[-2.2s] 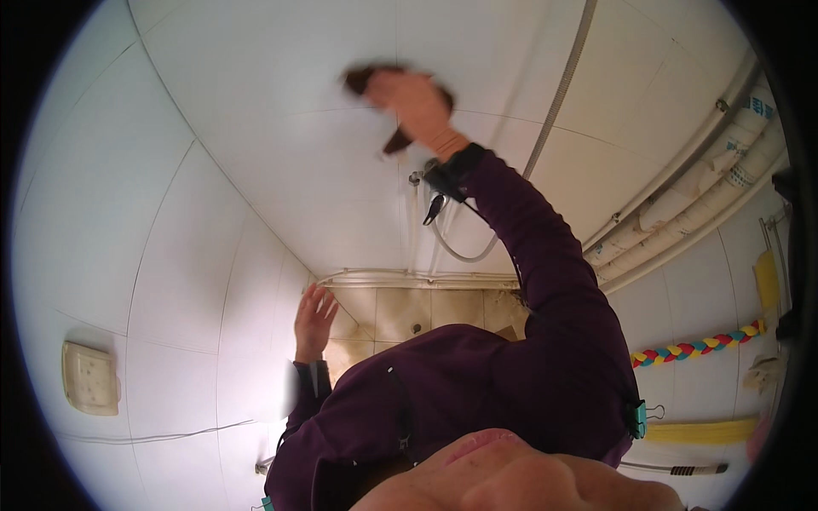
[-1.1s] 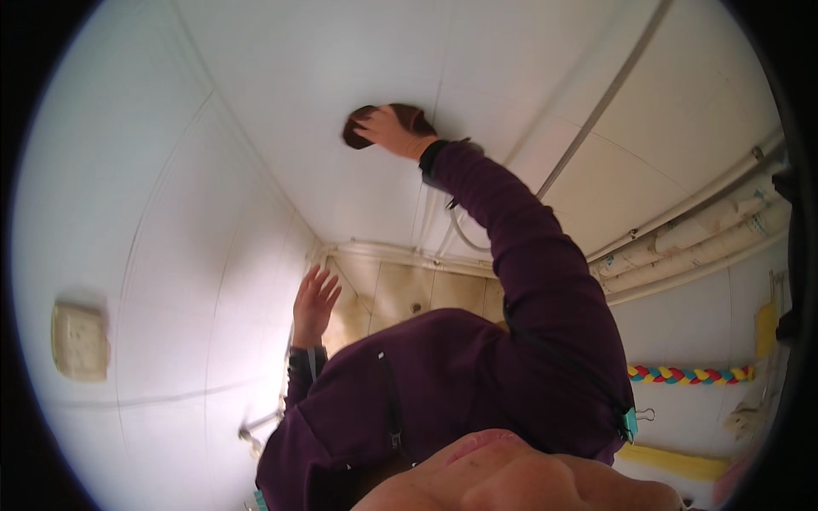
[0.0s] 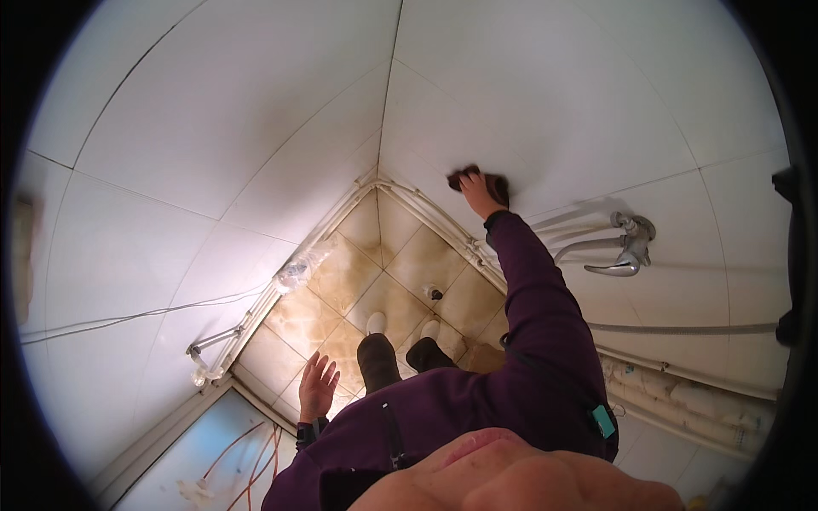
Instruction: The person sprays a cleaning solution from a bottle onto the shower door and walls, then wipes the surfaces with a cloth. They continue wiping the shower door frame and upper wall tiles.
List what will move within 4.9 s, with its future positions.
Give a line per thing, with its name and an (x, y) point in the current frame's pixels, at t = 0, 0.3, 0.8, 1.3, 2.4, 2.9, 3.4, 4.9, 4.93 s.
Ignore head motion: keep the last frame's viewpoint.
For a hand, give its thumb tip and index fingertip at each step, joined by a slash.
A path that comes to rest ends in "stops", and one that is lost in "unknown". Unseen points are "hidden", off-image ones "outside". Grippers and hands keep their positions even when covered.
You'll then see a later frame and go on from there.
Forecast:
dark brown cloth: (479, 184) (524, 133) (504, 193) (709, 147) (383, 328) (289, 360) (366, 144) (416, 178) (419, 185)
left hand: (314, 365)/(317, 353) (312, 345)/(317, 329) (324, 353)/(327, 338) (312, 330)/(320, 309) (369, 310)/(366, 287) (269, 358)/(281, 343) (215, 391)/(215, 363) (305, 353)/(309, 348) (305, 354)/(310, 349)
right hand: (465, 187)/(462, 178) (538, 139)/(533, 129) (493, 197)/(489, 187) (703, 155)/(703, 132) (364, 302)/(358, 294) (322, 380)/(287, 352) (370, 164)/(381, 118) (397, 181)/(397, 176) (399, 192)/(400, 189)

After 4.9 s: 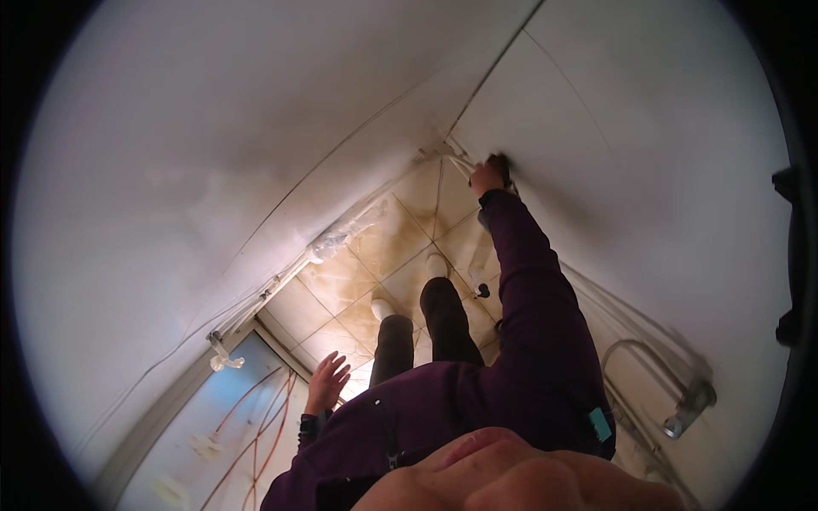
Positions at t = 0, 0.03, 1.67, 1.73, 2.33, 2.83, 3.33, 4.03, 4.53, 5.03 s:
dark brown cloth: (496, 169) (497, 179) (557, 228) (556, 241) hidden (467, 91) (432, 144) (235, 264) (433, 48) (236, 341)
left hand: (330, 361)/(336, 350) (331, 362)/(337, 351) (328, 347)/(336, 338) (327, 350)/(335, 341) (296, 357)/(301, 343) (314, 377)/(315, 371) (318, 371)/(320, 361) (296, 397)/(293, 385) (304, 398)/(306, 388) (312, 409)/(309, 399)
right hand: (471, 167)/(473, 160) (471, 182)/(473, 177) (548, 226)/(544, 208) (540, 245)/(541, 239) unknown

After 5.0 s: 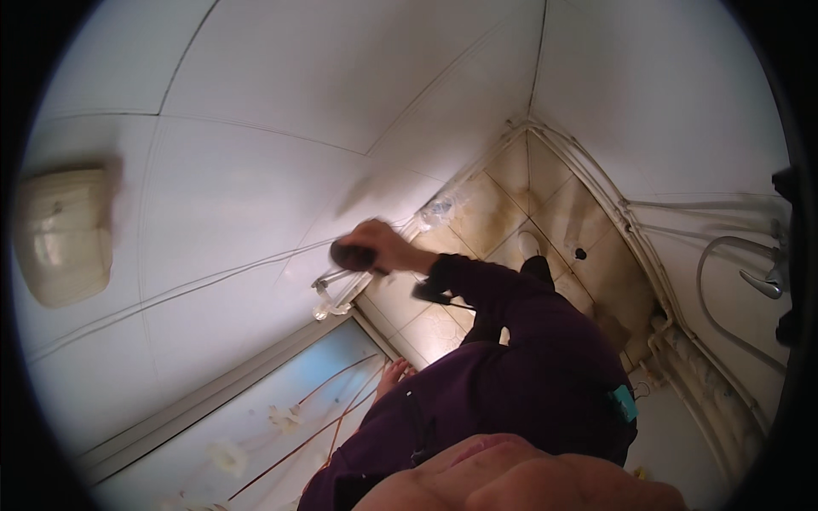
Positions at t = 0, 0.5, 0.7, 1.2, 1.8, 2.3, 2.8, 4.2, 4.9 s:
dark brown cloth: (354, 254) (546, 62) (529, 86) (381, 221) (467, 120) (476, 139) (384, 143) (498, 44) (260, 240)
left hand: (410, 376)/(408, 366) (437, 364)/(433, 353) (436, 369)/(439, 367) (398, 393)/(398, 389) (436, 387)/(433, 376) (416, 380)/(415, 374) (423, 378)/(423, 369) (415, 381)/(410, 371) (383, 407)/(382, 399)
right hand: (365, 253)/(350, 239) (535, 61)/(538, 55) (514, 89)/(520, 82) (378, 226)/(381, 207) (450, 130)/(458, 114) (466, 149)/(466, 139) (372, 152)/(386, 128) (489, 50)/(493, 39) (260, 244)/(242, 238)

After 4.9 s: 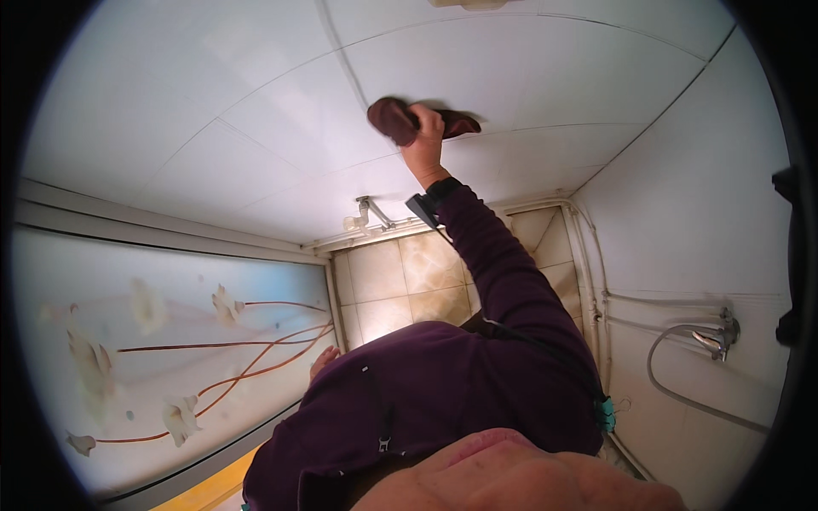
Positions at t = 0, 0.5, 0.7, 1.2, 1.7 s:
dark brown cloth: (409, 120) (428, 56) (399, 76) (484, 45) outside
left hand: (335, 350)/(332, 344) (368, 327)/(362, 314) (353, 307)/(352, 297) (368, 305)/(368, 297) (374, 301)/(371, 288)
right hand: (399, 124)/(403, 106) (416, 63)/(438, 40) (402, 66)/(394, 45) (481, 41)/(482, 14) outside

